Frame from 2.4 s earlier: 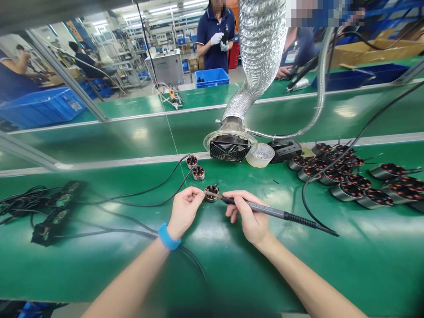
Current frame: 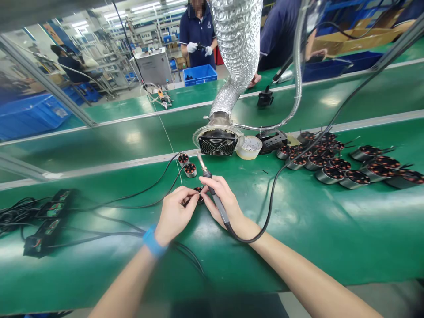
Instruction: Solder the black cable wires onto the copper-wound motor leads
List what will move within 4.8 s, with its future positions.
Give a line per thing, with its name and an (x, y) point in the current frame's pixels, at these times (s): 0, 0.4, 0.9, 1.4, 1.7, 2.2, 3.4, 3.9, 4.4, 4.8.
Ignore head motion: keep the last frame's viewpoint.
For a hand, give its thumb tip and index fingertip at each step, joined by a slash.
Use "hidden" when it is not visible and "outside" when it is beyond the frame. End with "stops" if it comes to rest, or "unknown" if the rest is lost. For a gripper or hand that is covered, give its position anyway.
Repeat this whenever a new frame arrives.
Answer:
soldering iron: (217, 199) (218, 197) (232, 197) (254, 195) (251, 193) (255, 192) (215, 200) (214, 202) (215, 201) (255, 195)
thin silver solder wire: (166, 133) (167, 135) (167, 135) (167, 135) (166, 136) (166, 136) (178, 137) (167, 138) (178, 138) (176, 137)
right hand: (207, 193)/(200, 178) (209, 192)/(201, 177) (217, 186)/(212, 175) (228, 187)/(220, 191) (226, 186)/(219, 190) (231, 183)/(223, 187) (208, 194)/(196, 181) (207, 196)/(196, 183) (209, 193)/(197, 181) (229, 183)/(222, 183)

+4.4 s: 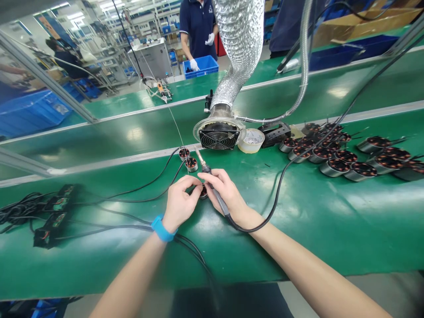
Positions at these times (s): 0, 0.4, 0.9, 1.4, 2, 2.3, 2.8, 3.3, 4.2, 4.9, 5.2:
soldering iron: (217, 194) (257, 188) (258, 191) (258, 190) (253, 191) (221, 187) (218, 186) (218, 188) (219, 190) stops
black cable: (126, 215) (129, 214) (131, 214) (131, 213) (131, 213) (129, 214) (122, 215) (132, 222) (153, 232) (152, 229) (148, 225)
thin silver solder wire: (179, 132) (177, 130) (179, 130) (177, 131) (176, 129) (173, 124) (160, 127) (162, 114) (160, 116) (167, 120) (182, 121)
left hand: (200, 186)/(203, 190) (201, 185)/(204, 191) (202, 184)/(204, 191) (202, 185)/(204, 191) (203, 185)/(205, 191) (202, 186)/(205, 192) (195, 185)/(195, 190) (210, 183)/(204, 189) (215, 193)/(207, 195) (203, 193)/(199, 184) (201, 188)/(199, 189)
right hand: (210, 187)/(198, 175) (230, 176)/(223, 176) (232, 183)/(224, 187) (233, 182)/(225, 186) (230, 179)/(222, 178) (205, 198)/(205, 171) (212, 191)/(202, 173) stops

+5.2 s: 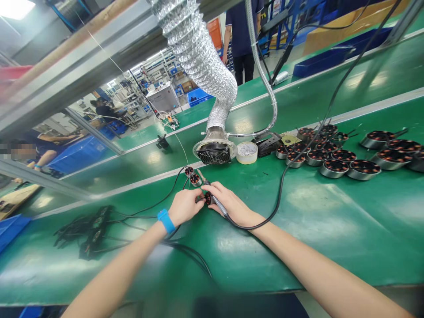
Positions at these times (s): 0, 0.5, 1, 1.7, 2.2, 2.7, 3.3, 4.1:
soldering iron: (217, 202) (214, 202) (217, 201) (220, 195) (215, 201) (215, 204) (226, 200) (229, 205)
copper-wound motor stator: (208, 198) (208, 199) (208, 197) (210, 195) (208, 197) (207, 196) (201, 183) (194, 170)
black cable: (159, 235) (154, 236) (159, 236) (153, 217) (152, 218) (153, 219) (151, 217) (162, 213)
thin silver solder wire: (182, 147) (183, 149) (167, 150) (157, 150) (160, 147) (165, 150) (188, 139) (193, 146)
left hand: (203, 201)/(202, 202) (196, 203)/(197, 206) (202, 199)/(199, 202) (208, 192)/(201, 191) (206, 192)/(203, 192) (207, 191)/(205, 192) (204, 186)/(202, 177) (202, 174)/(201, 170)
right hand: (213, 204)/(201, 189) (213, 203)/(200, 191) (211, 203)/(201, 188) (210, 199)/(207, 182) (211, 201)/(200, 187) (211, 202)/(199, 188) (221, 194)/(212, 182) (217, 192)/(212, 182)

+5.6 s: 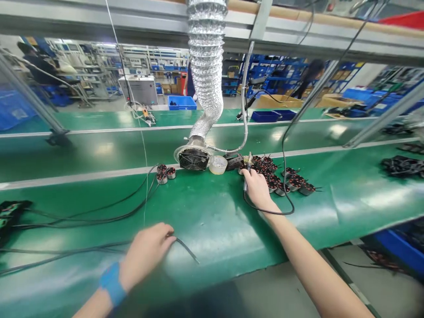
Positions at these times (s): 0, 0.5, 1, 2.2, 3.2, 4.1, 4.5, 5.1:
soldering iron: (246, 179) (247, 194) (258, 197) (204, 207) (204, 206) (208, 207) (208, 208) (206, 214)
copper-wound motor stator: (244, 171) (243, 192) (247, 192) (193, 203) (193, 204) stops
thin silver solder wire: (143, 144) (182, 142) (175, 134) (153, 151) (152, 150) (174, 146) (158, 150) (162, 150)
left hand: (173, 234)/(175, 235) (223, 191)/(225, 193) (226, 186)/(226, 188) (179, 206)/(177, 207) (184, 207)/(180, 211) (202, 188)/(193, 197) (197, 196)/(193, 201) (203, 198)/(196, 207)
right hand: (251, 179)/(242, 172) (246, 196)/(240, 185) (247, 198)/(252, 185) (189, 209)/(197, 193) (191, 211)/(198, 194) (194, 210)/(205, 192) (197, 209)/(204, 193) (197, 211)/(199, 198)

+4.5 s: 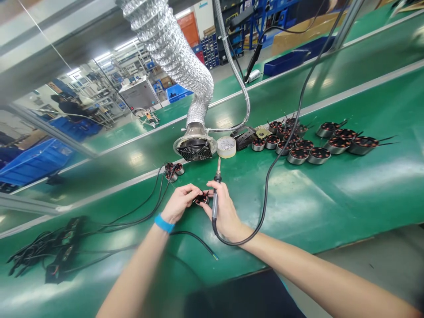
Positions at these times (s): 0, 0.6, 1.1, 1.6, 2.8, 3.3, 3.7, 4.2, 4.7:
soldering iron: (215, 200) (213, 208) (212, 204) (212, 199) (211, 200) (211, 205) (208, 209) stops
copper-wound motor stator: (201, 198) (201, 200) (200, 199) (199, 199) (190, 197) stops
black cable: (132, 247) (132, 247) (132, 247) (132, 247) (123, 241) stops
thin silver solder wire: (149, 154) (152, 153) (153, 152) (132, 165) (147, 161) (148, 160) (146, 160) (144, 160) (149, 159)
left hand: (201, 190)/(200, 195) (207, 191)/(204, 201) (203, 194)/(204, 199) (187, 227)/(197, 231) (194, 207)/(195, 209) (190, 204)/(190, 209) (189, 203)/(189, 208) (199, 213)/(197, 217) (195, 211)/(195, 216)
right hand: (205, 202)/(207, 186) (205, 205)/(201, 192) (203, 206)/(202, 191) (200, 205)/(201, 188) (195, 202)/(200, 191) (193, 203)/(201, 198) (195, 207)/(198, 205) (195, 208)/(193, 206) (197, 207)/(194, 205)

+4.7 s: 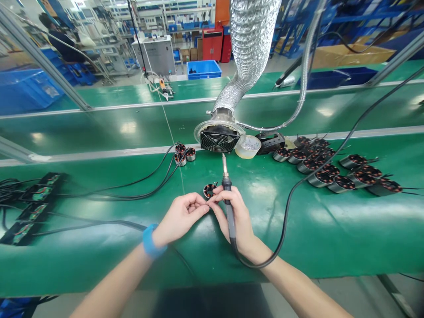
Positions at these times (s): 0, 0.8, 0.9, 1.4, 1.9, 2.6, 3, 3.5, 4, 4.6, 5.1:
soldering iron: (229, 211) (252, 209) (260, 215) (258, 216) (268, 212) (229, 201) (223, 201) (224, 203) (225, 203) (256, 208) (272, 216)
black cable: (123, 222) (126, 222) (127, 222) (127, 221) (128, 222) (128, 222) (129, 225) (132, 224) stops
thin silver solder wire: (171, 133) (172, 133) (172, 134) (172, 134) (172, 134) (173, 133) (181, 133) stops
left hand: (211, 207)/(207, 211) (204, 191)/(202, 195) (204, 191)/(202, 195) (204, 190)/(202, 194) (203, 190)/(201, 194) (201, 190)/(203, 194) (204, 192)/(207, 193) (205, 196)/(209, 195) (205, 196)/(205, 199) (206, 194)/(206, 198) (206, 193)/(206, 198)
right hand: (214, 202)/(214, 201) (236, 195)/(231, 180) (239, 199)/(229, 190) (234, 202)/(223, 198) (246, 196)/(233, 190) (214, 198)/(219, 177) (208, 200)/(213, 178) (215, 195)/(211, 182) (217, 195)/(212, 183) (236, 191)/(232, 182) (242, 201)/(233, 204)

